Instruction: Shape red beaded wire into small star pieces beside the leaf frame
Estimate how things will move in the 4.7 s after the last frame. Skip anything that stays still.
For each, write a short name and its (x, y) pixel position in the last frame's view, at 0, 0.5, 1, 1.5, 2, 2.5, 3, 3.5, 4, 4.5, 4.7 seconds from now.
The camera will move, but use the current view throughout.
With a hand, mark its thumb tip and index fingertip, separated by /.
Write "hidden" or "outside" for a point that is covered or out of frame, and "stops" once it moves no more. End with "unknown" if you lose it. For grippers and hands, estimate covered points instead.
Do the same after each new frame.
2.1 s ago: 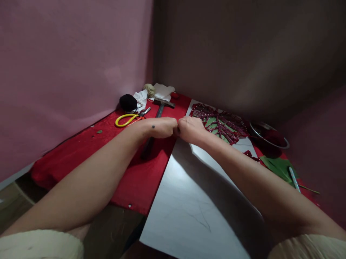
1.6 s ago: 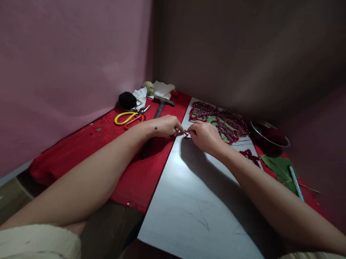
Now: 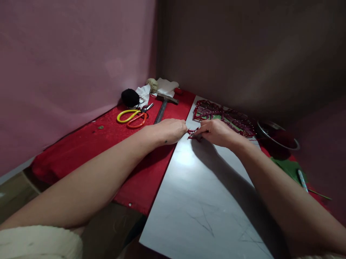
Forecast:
dark red strand forming a small star: (192, 133) (194, 135) (186, 133) (193, 133) (196, 133) (201, 132) (202, 133) (199, 132) (193, 134) (191, 132) (193, 134)
left hand: (182, 133)/(185, 135) (180, 134)/(191, 136) (177, 134)/(186, 138) (176, 131)/(192, 133) (188, 125)/(191, 126) (194, 130)/(192, 131) (198, 130)/(192, 131) (188, 132)/(192, 132) (185, 135)/(192, 134) (186, 135)/(191, 136) (187, 135)/(193, 133)
right hand: (204, 132)/(193, 135) (203, 131)/(196, 130) (192, 132)/(191, 133) (196, 140)/(192, 142) (195, 143)/(192, 143) (195, 144)/(192, 144) (195, 144)/(190, 143) (197, 142)/(192, 142) (197, 135)/(191, 136) (193, 138)/(189, 137) (197, 139)/(192, 139)

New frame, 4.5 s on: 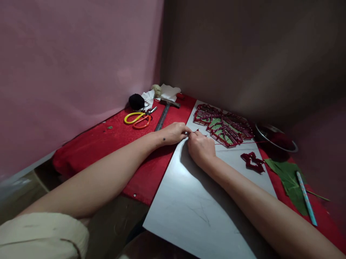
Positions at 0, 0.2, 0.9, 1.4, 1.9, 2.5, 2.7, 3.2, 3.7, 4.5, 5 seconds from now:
dark red strand forming a small star: (191, 133) (193, 135) (194, 134) (191, 134) (195, 134) (195, 134) (197, 134) stops
left hand: (187, 136)/(191, 137) (187, 135)/(193, 134) (188, 136)/(192, 136) (184, 139)/(190, 141) (181, 137)/(189, 138) (183, 137)/(186, 141) (181, 129)/(185, 132) (187, 130)/(189, 130) (188, 131)/(189, 133) (188, 136)/(189, 137) (191, 137)/(189, 137)
right hand: (193, 138)/(190, 137) (196, 139)/(192, 140) (195, 142)/(191, 143) (197, 133)/(195, 134) (194, 143)/(191, 140) stops

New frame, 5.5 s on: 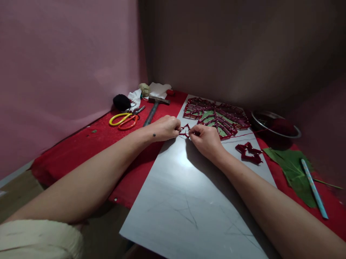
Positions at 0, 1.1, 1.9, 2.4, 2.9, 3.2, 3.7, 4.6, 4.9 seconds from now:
left hand: (176, 132)/(178, 134) (177, 131)/(178, 134) (180, 134)/(183, 138) (181, 133)/(183, 138) (181, 134)/(186, 137) (180, 134)/(187, 137) (179, 134)/(188, 137) (176, 135)/(189, 139) (177, 135)/(189, 140)
right hand: (193, 134)/(188, 135) (189, 138)/(188, 138) (189, 140)/(188, 140) (194, 141)/(192, 142) (198, 140)/(194, 141) (198, 140)/(194, 141) (199, 140)/(194, 141) (194, 143)/(190, 140) (193, 143)/(190, 143)

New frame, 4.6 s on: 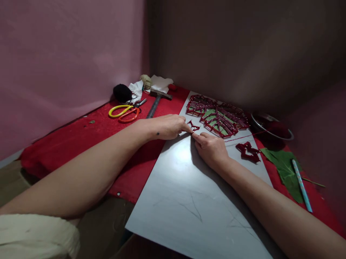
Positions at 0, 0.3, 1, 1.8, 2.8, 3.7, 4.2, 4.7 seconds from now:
left hand: (181, 131)/(193, 136) (182, 131)/(192, 137) (179, 130)/(192, 135) (180, 132)/(189, 138) (190, 132)/(193, 128) (193, 134)/(194, 133) (194, 134)/(193, 134) (193, 134)/(192, 135)
right hand: (197, 140)/(193, 137) (197, 140)/(192, 139) (200, 136)/(195, 136) (193, 126)/(194, 126) (199, 135)/(192, 133) (200, 133)/(194, 133) (209, 126)/(204, 126) (201, 123)/(199, 124)

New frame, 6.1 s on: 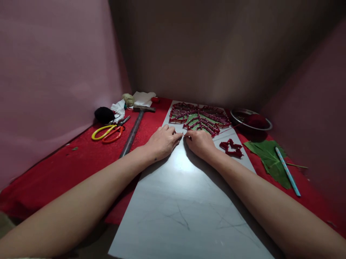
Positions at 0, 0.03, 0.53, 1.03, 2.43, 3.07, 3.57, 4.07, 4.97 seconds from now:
dark red strand forming a small star: (183, 135) (183, 134) (180, 133) (175, 135) (177, 134) (175, 131) (171, 132) (172, 132) (175, 136)
left hand: (181, 141)/(182, 136) (181, 141)/(182, 136) (183, 144)/(180, 136) (184, 144)/(178, 137) (181, 144)/(180, 139) (183, 145)/(180, 139) (182, 146)/(180, 140) (182, 146)/(180, 140) (171, 130)/(174, 130)
right hand: (189, 137)/(185, 137) (189, 136)/(185, 137) (188, 124)/(188, 126) (173, 127)/(174, 125) (180, 130)/(179, 130) (177, 121)/(178, 121) (178, 127)/(174, 129) (180, 130)/(176, 134) (181, 130)/(176, 133)

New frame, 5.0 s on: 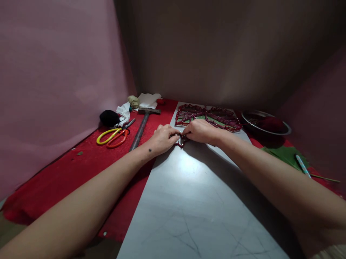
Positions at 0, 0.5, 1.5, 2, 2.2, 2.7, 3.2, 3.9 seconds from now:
dark red strand forming a small star: (182, 140) (182, 141) (174, 141) (177, 141) (177, 142) (177, 142) (179, 141) (168, 142)
left hand: (178, 135)/(181, 134) (179, 137)/(182, 137) (161, 128)/(166, 128) (167, 136)/(178, 134) (169, 137)/(178, 137) (169, 139)/(178, 140) (167, 140)/(172, 143) (154, 125)/(161, 125)
right hand: (189, 135)/(182, 137) (186, 126)/(185, 127) (177, 136)/(177, 139) (182, 134)/(177, 135) (184, 137)/(177, 137) (183, 135)/(180, 136) (176, 129)/(176, 129) (163, 135)/(163, 133)

